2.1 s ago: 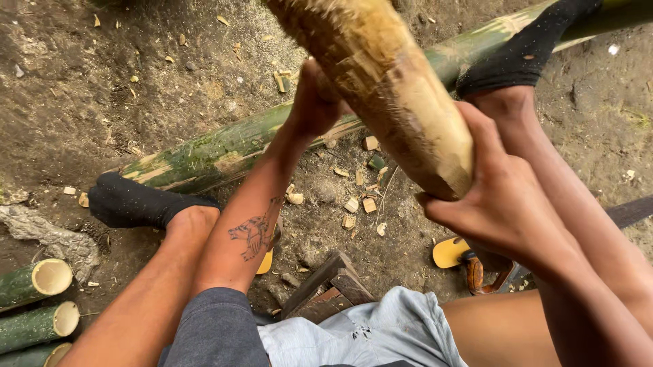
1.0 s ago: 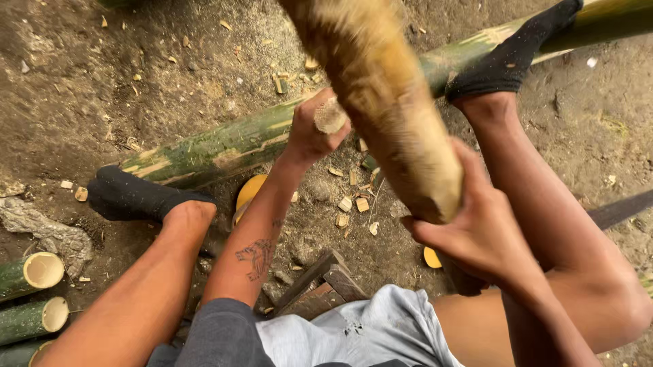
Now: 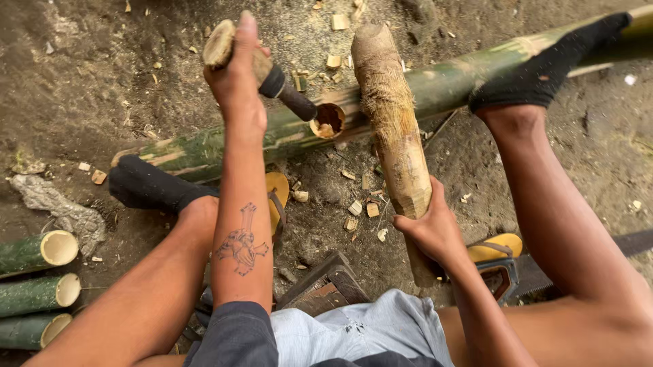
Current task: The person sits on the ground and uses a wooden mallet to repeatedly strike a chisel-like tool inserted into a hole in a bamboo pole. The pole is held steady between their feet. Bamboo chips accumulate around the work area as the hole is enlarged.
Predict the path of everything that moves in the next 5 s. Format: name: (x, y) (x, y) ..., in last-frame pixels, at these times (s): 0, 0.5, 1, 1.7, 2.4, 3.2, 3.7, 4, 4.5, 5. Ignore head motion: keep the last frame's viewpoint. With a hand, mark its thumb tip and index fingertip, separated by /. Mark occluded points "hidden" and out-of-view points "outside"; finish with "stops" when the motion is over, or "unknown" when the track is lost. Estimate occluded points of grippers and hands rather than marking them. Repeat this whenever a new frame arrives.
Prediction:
wooden club mallet: (398, 148) (394, 139) (429, 110) (366, 107) (333, 138) (391, 120) (508, 117) (352, 131) (359, 122) (405, 143)
wooden-handled chisel: (265, 75) (283, 100) (279, 102) (287, 110) (306, 92) (325, 75) (321, 109) (324, 102) (327, 91) (330, 80)
left hand: (250, 37)/(248, 37) (277, 67)/(279, 72) (264, 72)/(268, 79) (307, 87)/(294, 88) (327, 97)/(332, 96) (343, 57)/(339, 52) (342, 91)/(337, 97) (355, 113)/(349, 107) (361, 109)/(350, 99) (344, 58)/(342, 69)
right hand: (399, 223)/(429, 181) (397, 213)/(427, 161) (419, 197)/(465, 101) (407, 204)/(427, 78) (390, 226)/(395, 139) (405, 227)/(445, 161) (460, 242)/(537, 169) (391, 228)/(430, 155) (387, 208)/(424, 160) (397, 215)/(439, 171)

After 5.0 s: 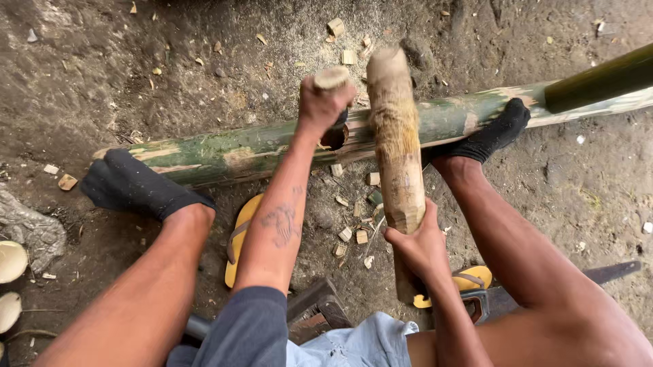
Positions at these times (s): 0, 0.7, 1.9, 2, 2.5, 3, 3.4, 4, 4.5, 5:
wooden club mallet: (399, 163) (392, 138) (473, 105) (389, 122) (372, 128) (432, 132) (571, 259) (542, 203) (384, 128) (469, 142)
wooden-handled chisel: (334, 100) (363, 146) (378, 134) (377, 132) (368, 124) (359, 116) (367, 140) (359, 143) (340, 120) (354, 168)
left hand: (350, 82)/(345, 92) (394, 146)/(383, 139) (401, 123)/(383, 118) (402, 129)/(385, 125) (386, 136)/(375, 131) (373, 111)/(370, 105) (395, 137)/(379, 128) (384, 143)/(366, 129) (367, 100)/(361, 103) (381, 169)/(372, 155)
right hand: (388, 228)/(426, 192) (382, 211)/(407, 187) (408, 210)/(443, 152) (408, 218)/(444, 155) (391, 214)/(423, 161) (410, 236)/(448, 187) (415, 186)/(420, 158) (386, 204)/(419, 157) (385, 225)/(423, 174) (402, 214)/(441, 166)

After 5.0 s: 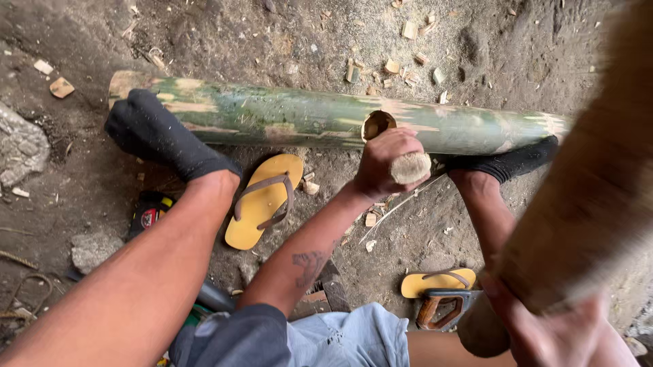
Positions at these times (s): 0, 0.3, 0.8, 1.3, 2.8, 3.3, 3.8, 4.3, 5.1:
wooden club mallet: (582, 194) (441, 132) (480, 157) (572, 202) (556, 166) (460, 84) (596, 166) (483, 104) outside
wooden-handled chisel: (402, 159) (398, 144) (409, 163) (428, 163) (392, 83) (384, 90) (393, 73) (387, 93) (411, 67)
left hand: (435, 173)/(426, 150) (432, 157)/(429, 139) (433, 164)/(423, 156) (445, 183)/(441, 156) (415, 85)/(414, 67) (429, 62)/(429, 54) (416, 69)/(412, 64) (426, 71)/(422, 69) (430, 82)/(425, 77)
right hand: (463, 242)/(524, 202) (418, 237)/(467, 203) (421, 259)/(458, 234) (422, 260)/(476, 233) (476, 263)/(541, 221) (460, 196)/(511, 133) (520, 261)/(611, 194) (466, 205)/(526, 134) outside

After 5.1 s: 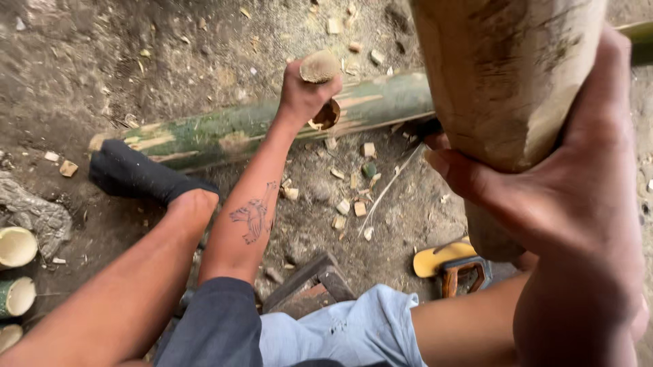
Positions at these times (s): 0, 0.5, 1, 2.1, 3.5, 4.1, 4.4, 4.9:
wooden club mallet: (505, 87) (391, 64) (499, 64) (375, 74) (375, 103) (350, 100) (369, 104) (446, 110)
wooden-handled chisel: (319, 80) (324, 76) (324, 79) (319, 76) (326, 137) (310, 102) (331, 142) (317, 101)
left hand: (338, 84)/(336, 83) (341, 71)/(339, 70) (344, 78)/(342, 70) (337, 75)/(327, 64) (343, 144)/(335, 131) (326, 89)/(329, 79) (348, 138)/(340, 128) (334, 101)/(330, 90)
right hand: (422, 157)/(529, 24) (392, 132)/(442, 34) (393, 152)/(424, 67) (371, 140)/(415, 48) (378, 185)/(413, 102) (369, 161)/(391, 80) (378, 166)/(408, 92) (388, 153)/(452, 48)

